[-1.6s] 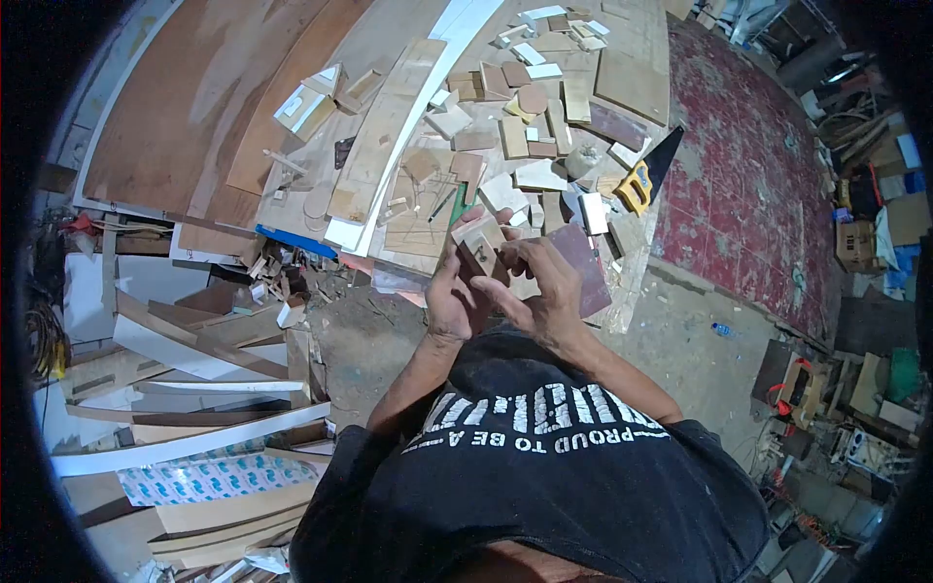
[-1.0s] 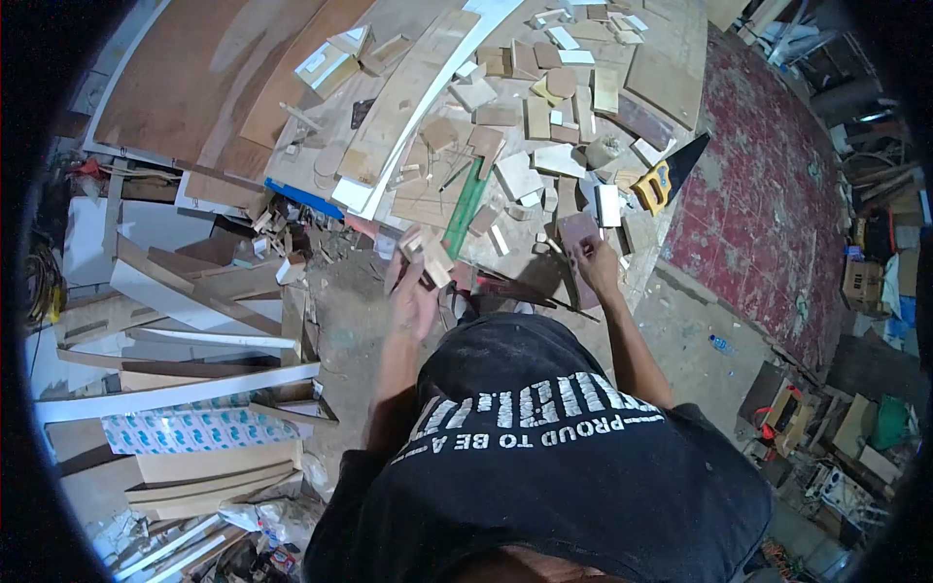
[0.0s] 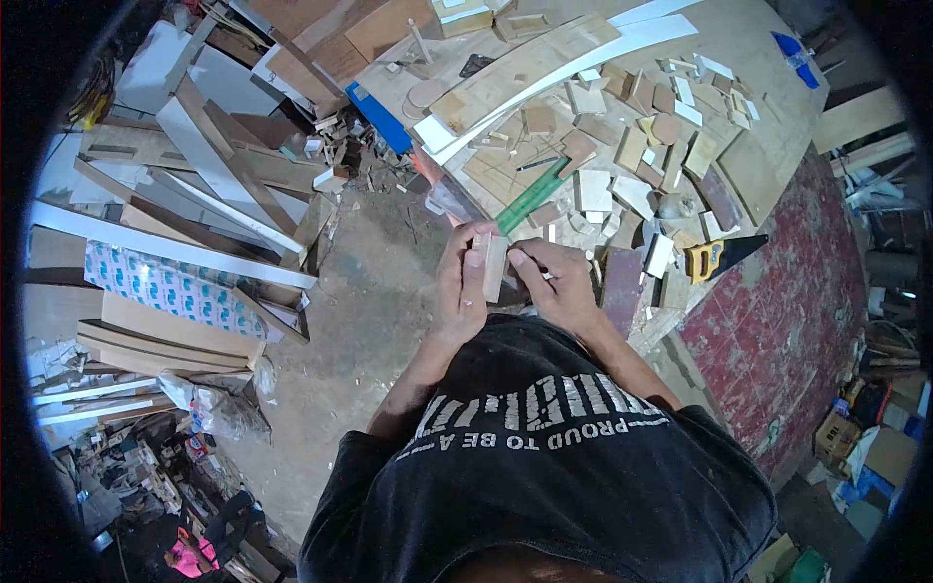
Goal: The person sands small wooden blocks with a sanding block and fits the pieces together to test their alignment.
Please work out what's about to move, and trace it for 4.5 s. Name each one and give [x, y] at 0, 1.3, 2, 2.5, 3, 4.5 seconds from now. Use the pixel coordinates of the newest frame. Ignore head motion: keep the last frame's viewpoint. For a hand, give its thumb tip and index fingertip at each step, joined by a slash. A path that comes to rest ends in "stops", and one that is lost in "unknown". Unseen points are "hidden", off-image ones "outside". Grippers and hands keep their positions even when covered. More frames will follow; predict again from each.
layered plywood block assembly: [490, 265] [525, 223] [531, 229] [534, 229] [544, 239] [437, 217]
left hand: [475, 249]/[488, 228] [522, 222]/[527, 192] [521, 201]/[544, 199] [513, 200]/[552, 196] [518, 195]/[565, 202] [432, 213]/[441, 198]
right hand: [513, 256]/[512, 253] [552, 221]/[551, 238] [552, 237]/[553, 247] [551, 243]/[558, 242] [547, 277]/[575, 247] [562, 241]/[561, 233]

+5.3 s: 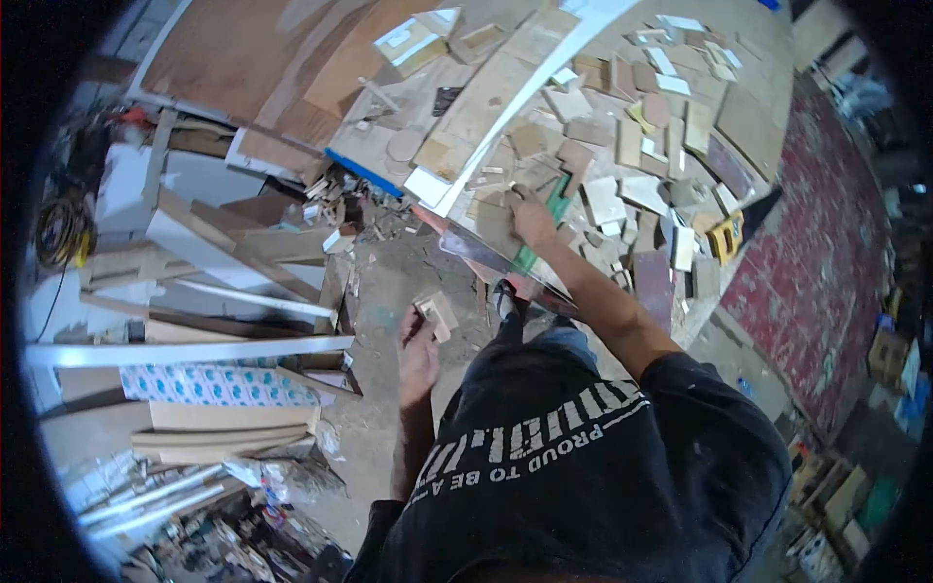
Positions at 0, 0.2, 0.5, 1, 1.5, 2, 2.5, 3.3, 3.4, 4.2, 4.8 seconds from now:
layered plywood block assembly: [434, 315] [443, 311] [427, 303] [542, 231] [632, 233] [663, 241] [659, 234] [647, 222] [645, 220] [657, 219] [644, 228]
small flat plywood piece: hidden hidden [502, 209] [587, 212] [655, 231] [686, 244] [673, 239] [666, 230] [666, 230] [669, 223] [660, 227]
left hand: [430, 316]/[427, 298] [429, 317]/[418, 286] [399, 303]/[410, 256] [506, 217]/[547, 177] [613, 213]/[641, 190] [652, 224]/[665, 201] [674, 263]/[659, 204] [662, 256]/[644, 192] [659, 253]/[645, 192] [674, 254]/[658, 195] [667, 252]/[647, 198]
right hand: [514, 209]/[511, 196] [497, 187]/[493, 173] [490, 223]/[502, 211] [586, 250]/[600, 233] [654, 269]/[666, 250] [683, 273]/[689, 255] [665, 274]/[676, 252] [656, 263]/[668, 240] [658, 262]/[671, 238] [658, 261]/[670, 236] [652, 261]/[661, 240]

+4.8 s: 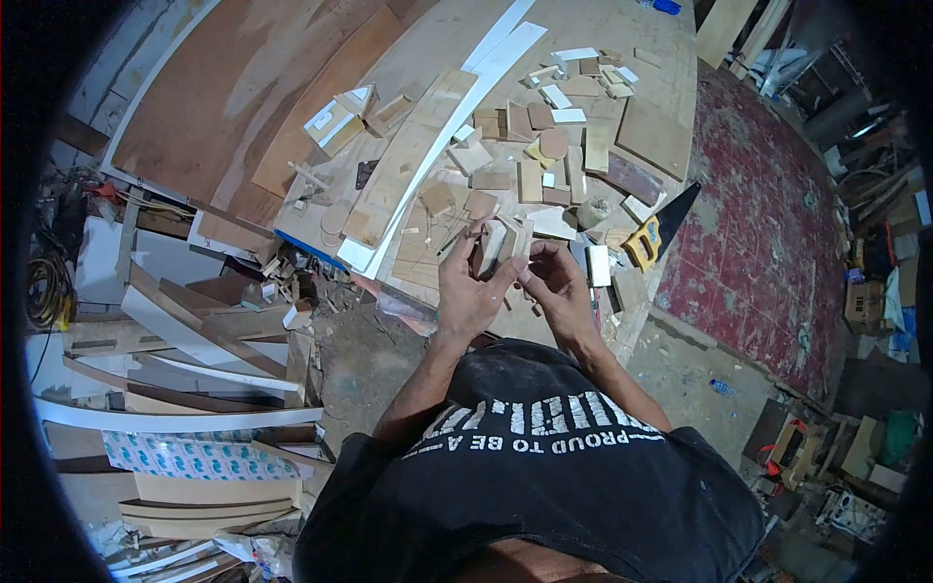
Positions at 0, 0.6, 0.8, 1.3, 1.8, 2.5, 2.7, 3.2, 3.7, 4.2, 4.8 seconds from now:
layered plywood block assembly: [497, 245] [527, 250] [533, 252] [531, 255] [538, 254] [528, 278] [518, 300] [540, 313] [496, 300] [467, 276] [481, 322]
left hand: [522, 260]/[496, 219] [535, 268]/[527, 230] [528, 264]/[527, 232] [521, 262]/[522, 237] [514, 250]/[512, 229] [504, 279]/[506, 264] [515, 297]/[516, 280] [522, 314]/[529, 296] [492, 297]/[500, 285] [462, 269]/[466, 257] [495, 321]/[476, 305]
right hand: [520, 273]/[529, 253] [547, 273]/[536, 239] [545, 273]/[537, 240] [543, 270]/[534, 250] [550, 263]/[540, 243] [529, 289]/[524, 275] [533, 305]/[530, 291] [555, 315]/[540, 310] [511, 311]/[512, 299] [659, 281]/[695, 268] [537, 317]/[540, 304]

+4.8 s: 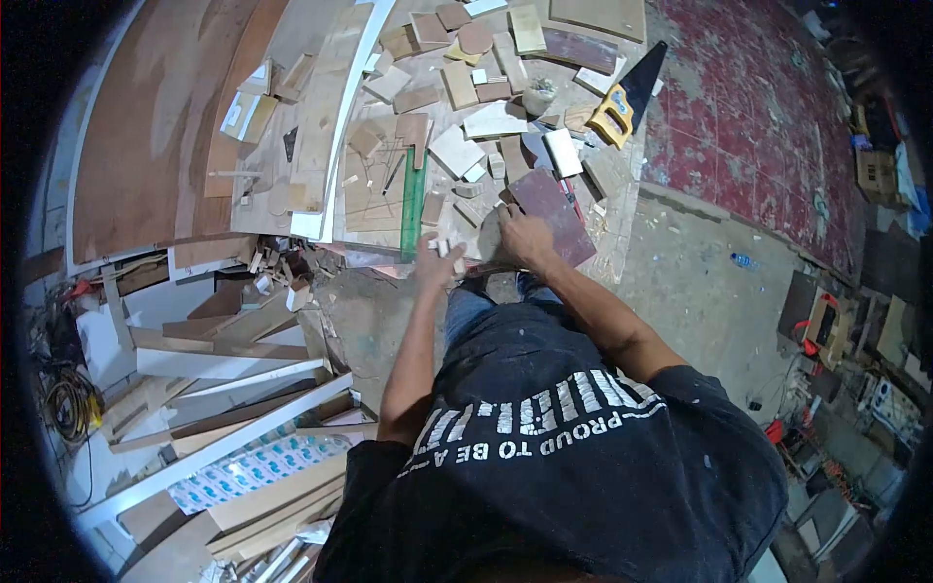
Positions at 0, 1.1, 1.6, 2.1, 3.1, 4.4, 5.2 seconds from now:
layered plywood block assembly: [445, 251] [353, 261] [368, 241] [429, 229] [512, 225] [366, 254] [388, 257]
maroon sanding block: [555, 216] [555, 216] [543, 195] [573, 199] [590, 234] stops
left hand: [459, 246]/[436, 234] [371, 255]/[350, 250] [386, 244]/[374, 231] [450, 236]/[437, 218] [524, 250]/[516, 213] [386, 253]/[371, 238] [406, 262]/[388, 241]
right hand: [506, 228]/[505, 213] [380, 177]/[387, 176] [537, 227]/[565, 196] [557, 239]/[598, 206] [590, 267]/[615, 229] [393, 184]/[401, 177] [494, 177]/[496, 166]

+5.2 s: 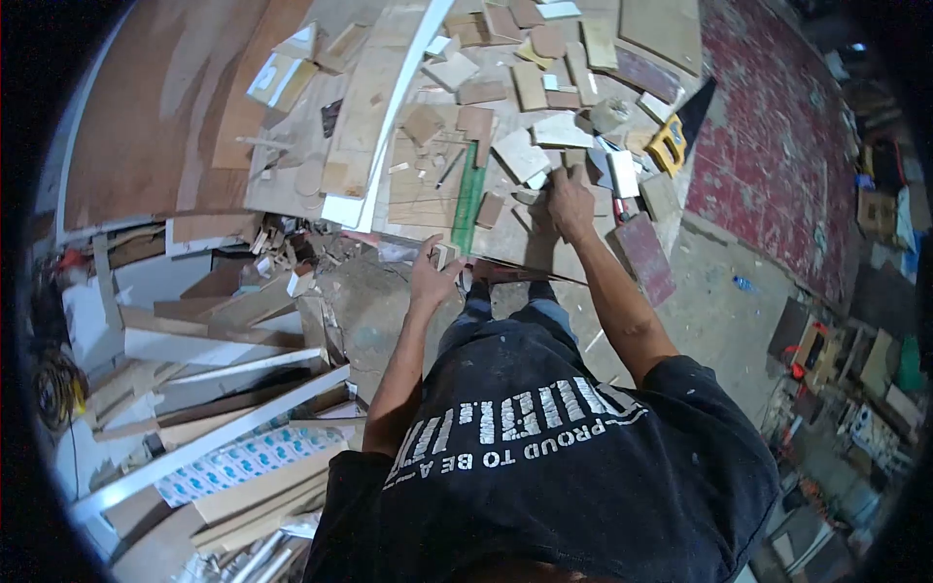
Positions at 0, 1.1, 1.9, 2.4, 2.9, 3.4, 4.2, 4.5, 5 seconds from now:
layered plywood block assembly: [442, 257] [391, 268] [456, 254] [491, 248] [491, 262] [486, 245] [452, 260] [432, 272] [433, 260]
maroon sanding block: [644, 258] [644, 258] [634, 237] [609, 227] [556, 146] stops
left hand: [463, 264]/[442, 239] [410, 269]/[391, 248] [471, 262]/[456, 235] [513, 259]/[499, 230] [511, 271]/[493, 243] [504, 256]/[491, 229] [470, 266]/[454, 241] [451, 276]/[436, 253] [452, 267]/[433, 244]
right hand: [560, 188]/[562, 177] [527, 207]/[529, 192] [625, 255]/[652, 229] [618, 256]/[646, 224] [555, 227]/[562, 214] [601, 255]/[606, 247] [539, 218]/[542, 208] [546, 218]/[558, 205] [540, 197]/[553, 188]

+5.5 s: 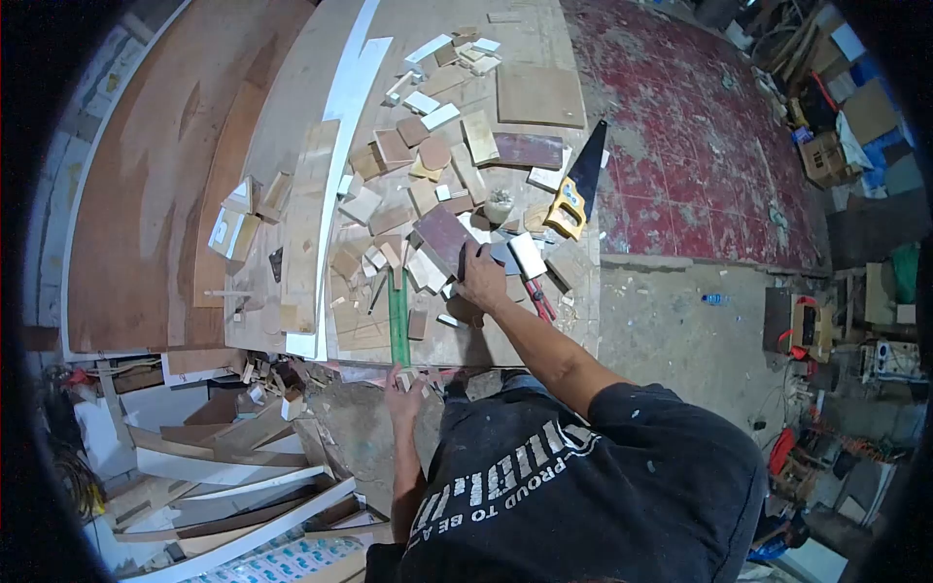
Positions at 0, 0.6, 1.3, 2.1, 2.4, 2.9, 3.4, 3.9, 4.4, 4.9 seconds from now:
layered plywood block assembly: [405, 380] [411, 360] [388, 438] [344, 384] [366, 366] [366, 376] [366, 386] [366, 396] [393, 362] [402, 388]
maroon sanding block: [448, 240] [530, 329] [446, 222] [443, 183] stops
white-faced wooden block: [526, 255] [526, 255] [526, 255] [526, 255] [526, 255] [526, 255] [526, 255] [526, 255] [521, 251] [544, 218]
left hand: [423, 378]/[402, 365] [429, 362]/[406, 347] [399, 430]/[381, 425] [360, 381]/[338, 372] [377, 368]/[351, 345] [364, 336]/[348, 298] [365, 365]/[340, 332] [380, 400]/[353, 377] [410, 367]/[392, 344] [419, 390]/[398, 373]
right hand: [460, 282]/[473, 241] [555, 372]/[557, 329] [446, 266]/[464, 230] [470, 312]/[484, 290] [458, 323]/[466, 308] [481, 365]/[489, 349] [481, 331]/[486, 312] [541, 314]/[554, 307] [523, 271]/[541, 256] [530, 235]/[550, 229]

